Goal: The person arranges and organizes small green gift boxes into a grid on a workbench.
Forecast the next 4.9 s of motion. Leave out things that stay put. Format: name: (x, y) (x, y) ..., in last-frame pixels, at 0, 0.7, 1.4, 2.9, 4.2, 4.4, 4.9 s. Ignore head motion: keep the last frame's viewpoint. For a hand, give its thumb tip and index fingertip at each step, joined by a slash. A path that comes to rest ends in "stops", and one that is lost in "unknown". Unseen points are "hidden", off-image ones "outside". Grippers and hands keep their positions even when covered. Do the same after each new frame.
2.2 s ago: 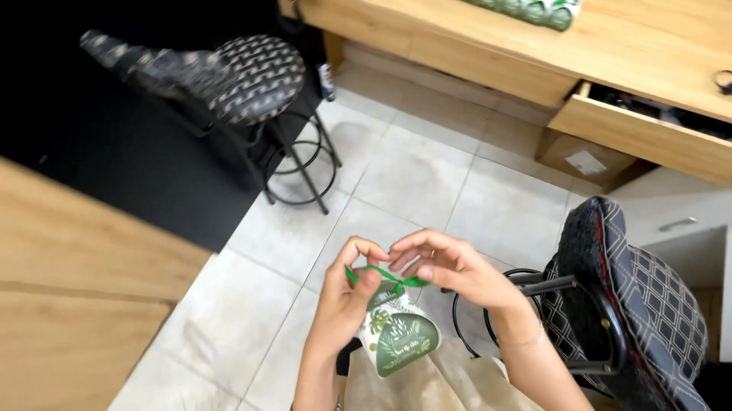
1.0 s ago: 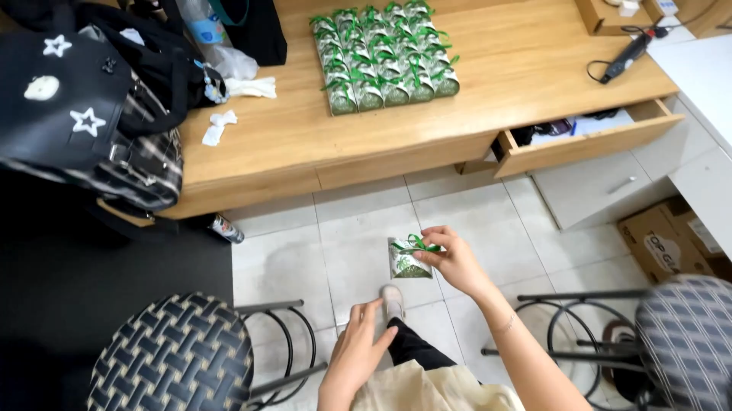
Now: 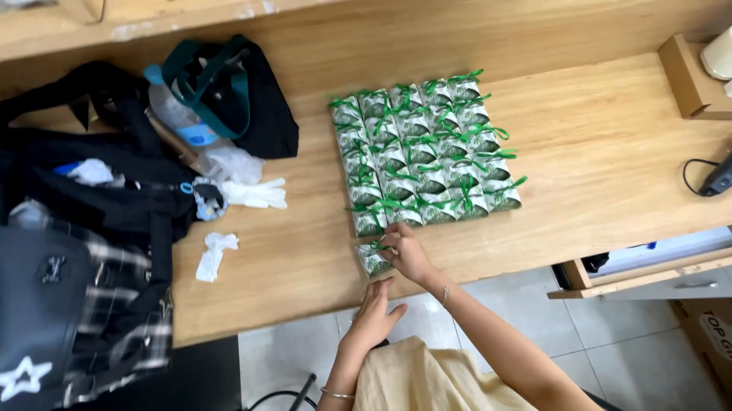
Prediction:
green and white gift box with ribbon: (374, 258) (379, 262) (320, 222) hidden hidden hidden hidden
left hand: (405, 307)/(390, 277) (407, 300)/(396, 280) (279, 347)/(269, 343) outside outside outside outside
right hand: (381, 254)/(381, 246) (390, 272)/(388, 254) (332, 287)/(321, 265) outside unknown

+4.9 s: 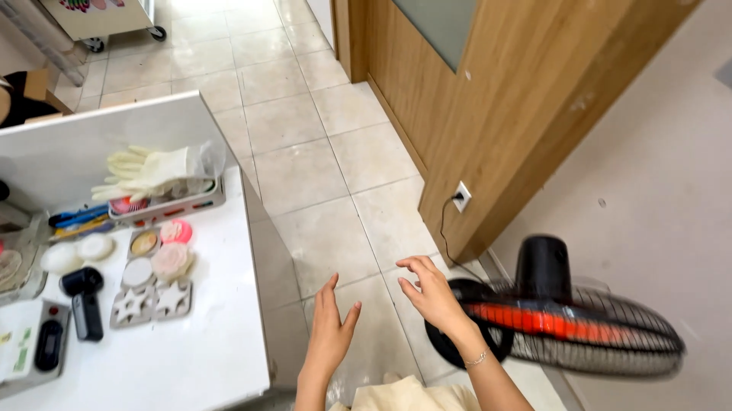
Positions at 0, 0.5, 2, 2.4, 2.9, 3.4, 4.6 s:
left hand: (357, 303)/(333, 274) (326, 185)/(310, 167) (264, 5)/(262, 2) outside outside outside outside
right hand: (401, 281)/(399, 267) (369, 179)/(368, 171) (299, 5)/(300, 4) outside outside outside outside

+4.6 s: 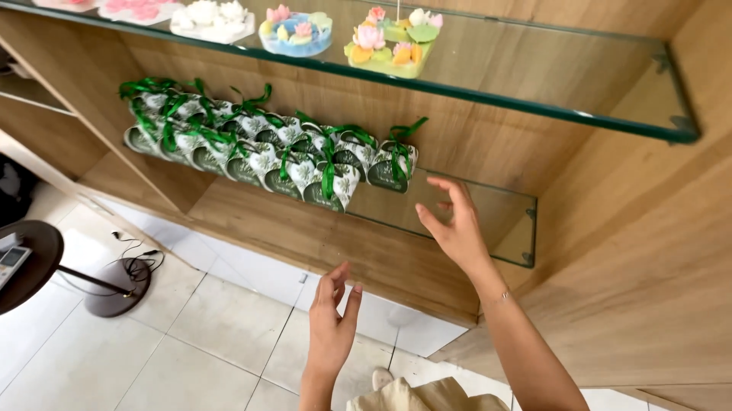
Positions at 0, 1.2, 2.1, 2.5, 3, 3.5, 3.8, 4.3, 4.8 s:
green and white gift box with ribbon: (392, 166) (452, 248) outside outside outside outside hidden hidden hidden
left hand: (356, 286)/(346, 267) (420, 282)/(422, 236) outside outside outside outside unknown
right hand: (419, 207)/(428, 181) (453, 262)/(483, 235) outside outside outside unknown

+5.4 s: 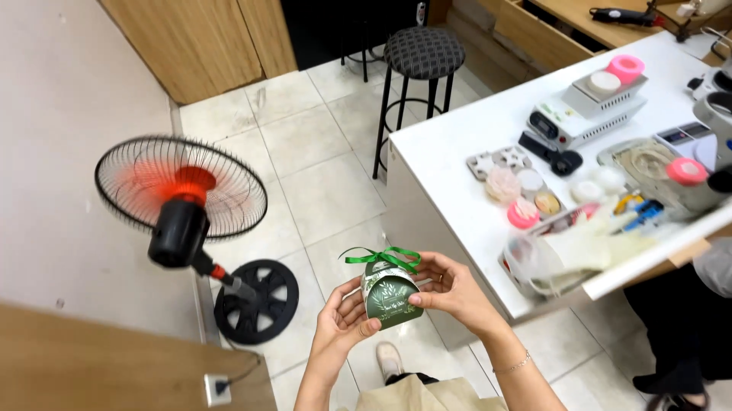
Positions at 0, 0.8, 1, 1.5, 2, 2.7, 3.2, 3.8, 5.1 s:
green and white gift box with ribbon: (391, 295) (348, 140) (343, 111) (347, 65) (352, 25) outside outside outside outside
left hand: (379, 323)/(362, 279) (323, 121)/(318, 103) (315, 83)/(312, 71) (326, 34)/(320, 24) outside outside outside outside outside
right hand: (411, 298)/(407, 258) (345, 111)/(351, 92) (339, 78)/(345, 61) (346, 18)/(350, 4) outside outside outside outside outside

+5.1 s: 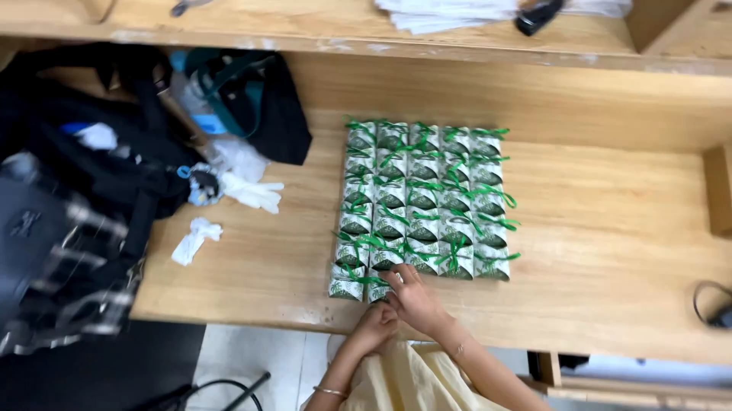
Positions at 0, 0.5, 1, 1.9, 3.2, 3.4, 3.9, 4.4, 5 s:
green and white gift box with ribbon: (382, 288) (367, 247) (367, 247) hidden hidden hidden hidden hidden hidden
left hand: (396, 321)/(390, 318) (285, 361)/(289, 348) outside outside outside outside unknown
right hand: (390, 298)/(382, 279) (331, 312)/(322, 299) outside outside unknown

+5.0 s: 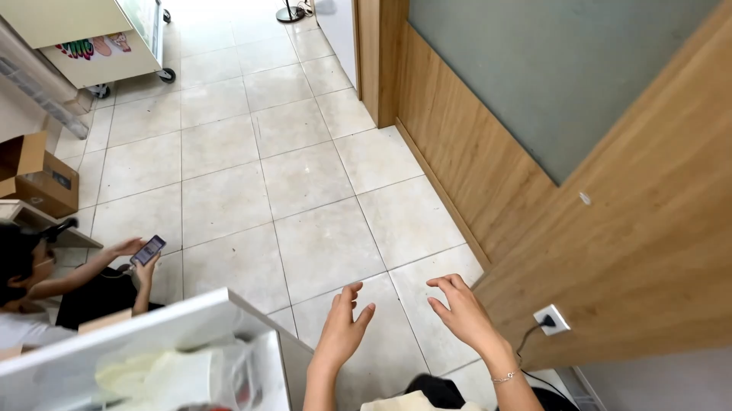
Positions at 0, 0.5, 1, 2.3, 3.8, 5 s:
left hand: (373, 306)/(360, 287) (349, 193)/(333, 185) (308, 130)/(295, 128) (280, 16)/(280, 15) outside outside
right hand: (430, 299)/(429, 287) (389, 180)/(389, 172) (350, 105)/(350, 102) outside outside outside

